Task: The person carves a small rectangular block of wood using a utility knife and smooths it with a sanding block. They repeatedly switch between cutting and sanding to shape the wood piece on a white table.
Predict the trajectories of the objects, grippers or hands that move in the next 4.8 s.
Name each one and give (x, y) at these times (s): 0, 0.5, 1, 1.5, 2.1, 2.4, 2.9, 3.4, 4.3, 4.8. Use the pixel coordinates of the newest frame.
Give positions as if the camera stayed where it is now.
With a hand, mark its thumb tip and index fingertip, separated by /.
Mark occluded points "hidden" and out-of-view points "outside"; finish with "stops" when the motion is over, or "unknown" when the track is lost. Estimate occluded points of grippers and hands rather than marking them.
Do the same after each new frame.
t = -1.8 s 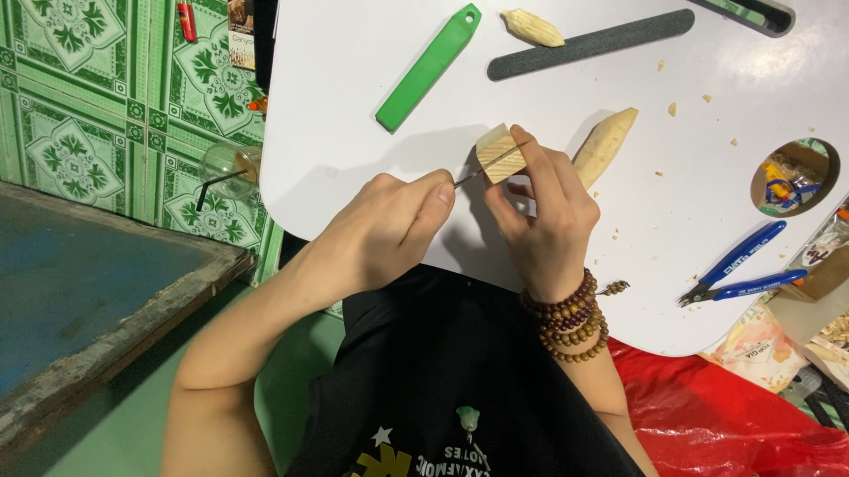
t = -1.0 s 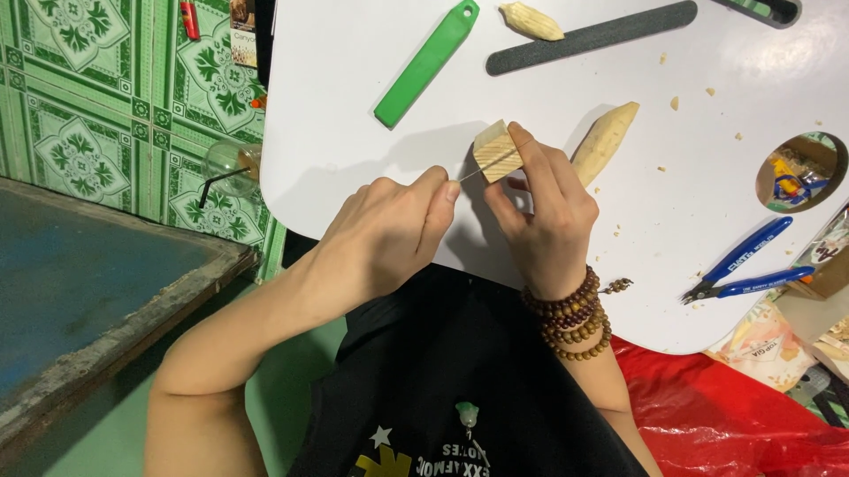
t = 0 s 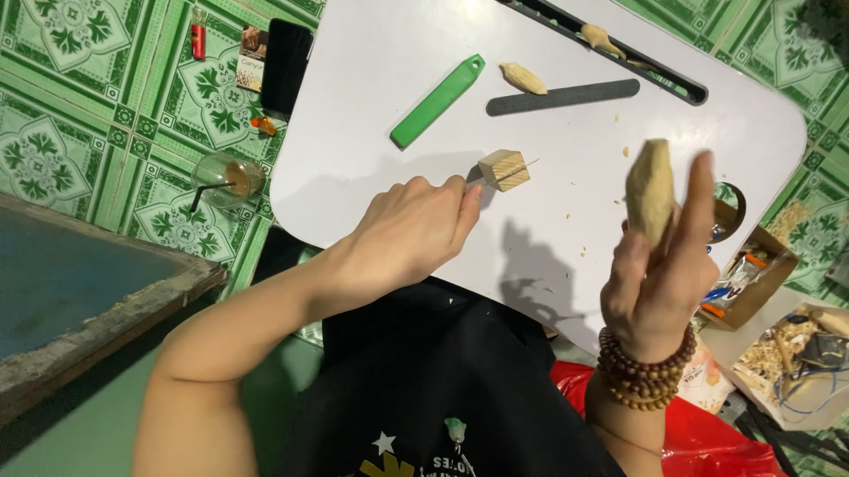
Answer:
rectangular wood block: (504, 170) (502, 175) (505, 176) (498, 176) (504, 174) (508, 176) (503, 178) (510, 175) (511, 180) (517, 182)
green-handled utility knife: (474, 178) (472, 183) (474, 182) (470, 181) (473, 180) (478, 181) (479, 184) (478, 177) (485, 188) (488, 190)
large tapered wood piece: (650, 192) (599, 189) (654, 217) (572, 163) hidden hidden hidden hidden (596, 164) (694, 163)
right hand: (640, 235)/(690, 177) (584, 217)/(623, 164) (638, 175)/(644, 210) (585, 138)/(560, 178) (615, 149)/(613, 200) (613, 135)/(596, 195) (655, 179)/(645, 181) (662, 170)/(648, 211) (704, 127)/(655, 166) (753, 121)/(716, 146)

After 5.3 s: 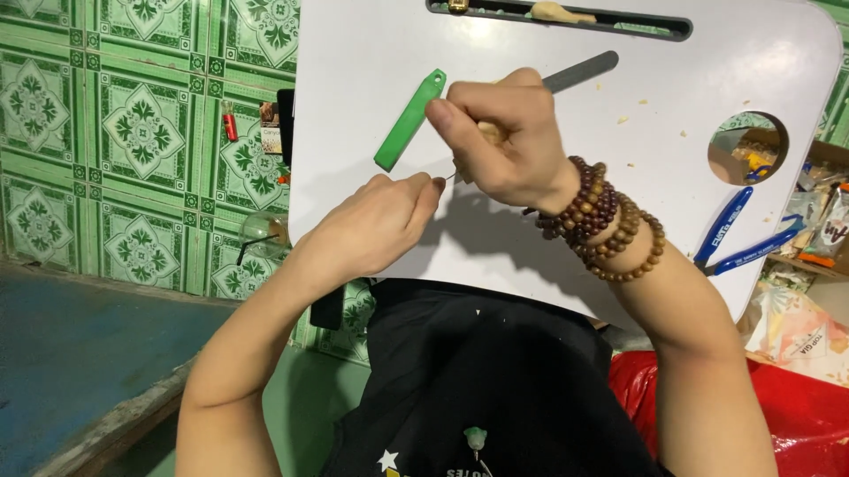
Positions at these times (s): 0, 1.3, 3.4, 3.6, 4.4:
green-handled utility knife: (446, 179) (420, 190) (421, 187) (417, 183) (416, 191)
large tapered wood piece: (487, 134) hidden (474, 148) (547, 124) hidden
left hand: (435, 184)/(421, 219) (427, 193)/(393, 222) (427, 193)/(391, 223) (426, 194)/(394, 221) (423, 197)/(388, 227)
right hand: (434, 113)/(469, 163) (537, 82)/(545, 131) (496, 108)/(518, 135) (517, 100)/(531, 121) (605, 69)/(611, 133)

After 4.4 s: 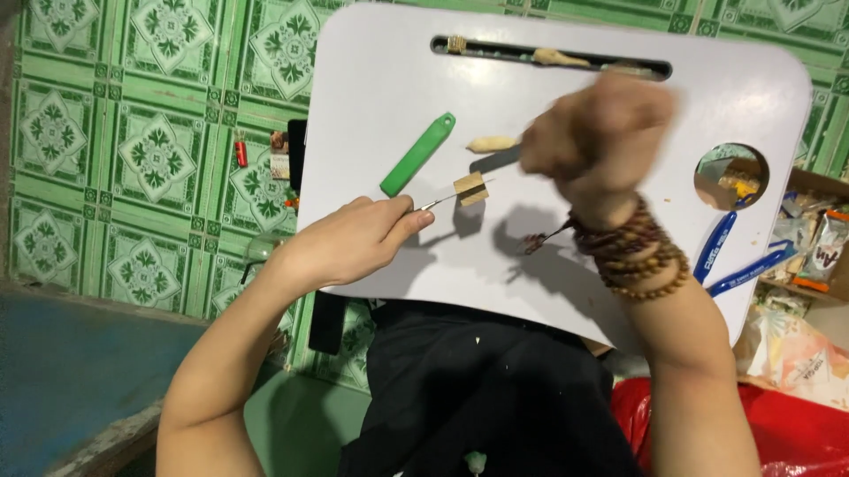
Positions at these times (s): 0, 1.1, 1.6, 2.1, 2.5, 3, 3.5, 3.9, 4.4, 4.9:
rectangular wood block: (470, 189) (468, 183) (471, 185) (469, 193) (452, 170) (369, 55) outside outside outside outside
green-handled utility knife: (422, 208) (421, 202) (416, 209) (416, 216) (387, 204) (379, 153) (419, 32) outside outside outside
large tapered wood piece: hidden (533, 143) (572, 149) (611, 155) (644, 160) (518, 205) (518, 226) stops
left hand: (429, 213)/(395, 242) (428, 210)/(395, 238) (428, 214)/(393, 241) (428, 216)/(406, 241) (405, 203)/(382, 235) (397, 164)/(396, 148) (422, 84)/(421, 62) (409, 68)/(407, 54) (426, 29)/(444, 4) (443, 27)/outside
right hand: (593, 96)/(602, 152) (633, 91)/(595, 96) (535, 157)/(527, 196) (481, 152)/(497, 200) (586, 140)/(591, 142) (459, 205)/(481, 165) (446, 69)/(428, 32) outside outside outside

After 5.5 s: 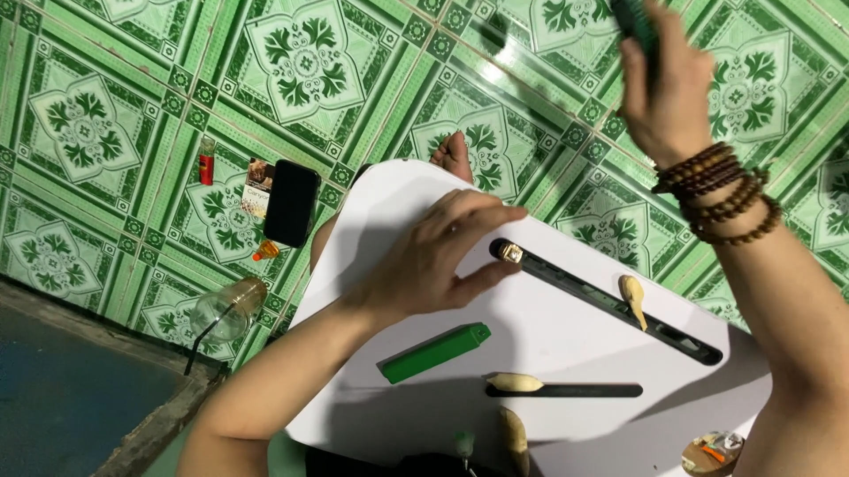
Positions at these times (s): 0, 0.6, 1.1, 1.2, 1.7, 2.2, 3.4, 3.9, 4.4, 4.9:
rectangular wood block: (528, 7) (530, 17) outside outside outside (593, 444) outside outside outside outside
green-handled utility knife: (634, 21) (570, 48) (628, 12) (609, 8) outside outside outside outside outside outside
left hand: (514, 269)/(520, 216) (510, 262)/(517, 216) (509, 255)/(516, 221) (508, 256)/(513, 220) (499, 238)/(506, 207) outside/(581, 474) outside outside outside outside
right hand: (630, 45)/(634, 11) (576, 70)/(581, 44) (621, 53)/(628, 29) (592, 51)/(606, 19) (555, 14)/(568, 12) (589, 417)/(631, 392) outside outside outside outside

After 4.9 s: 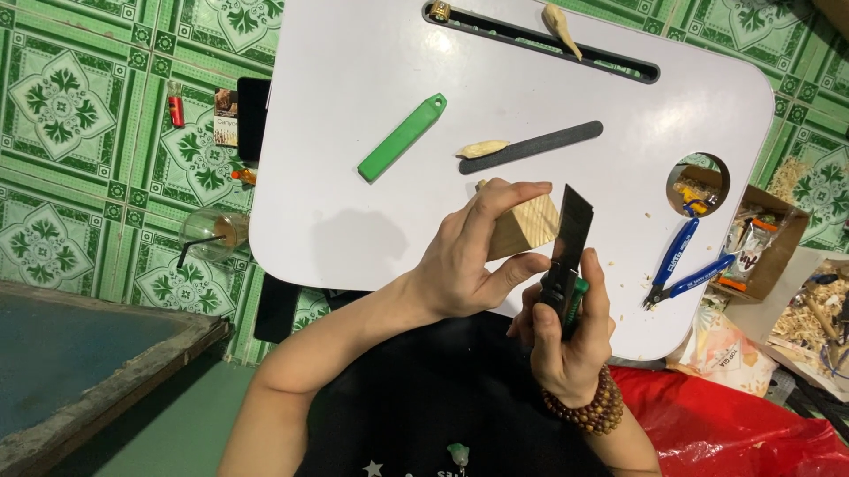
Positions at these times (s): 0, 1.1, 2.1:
rectangular wood block: (525, 227) (527, 230) (504, 254)
green-handled utility knife: (564, 277) (568, 275) (552, 303)
left hand: (544, 264)/(535, 189) (548, 270)/(537, 189) (528, 305)/(515, 211)
right hand: (548, 307)/(591, 257) (549, 304)/(589, 251) (539, 325)/(568, 272)

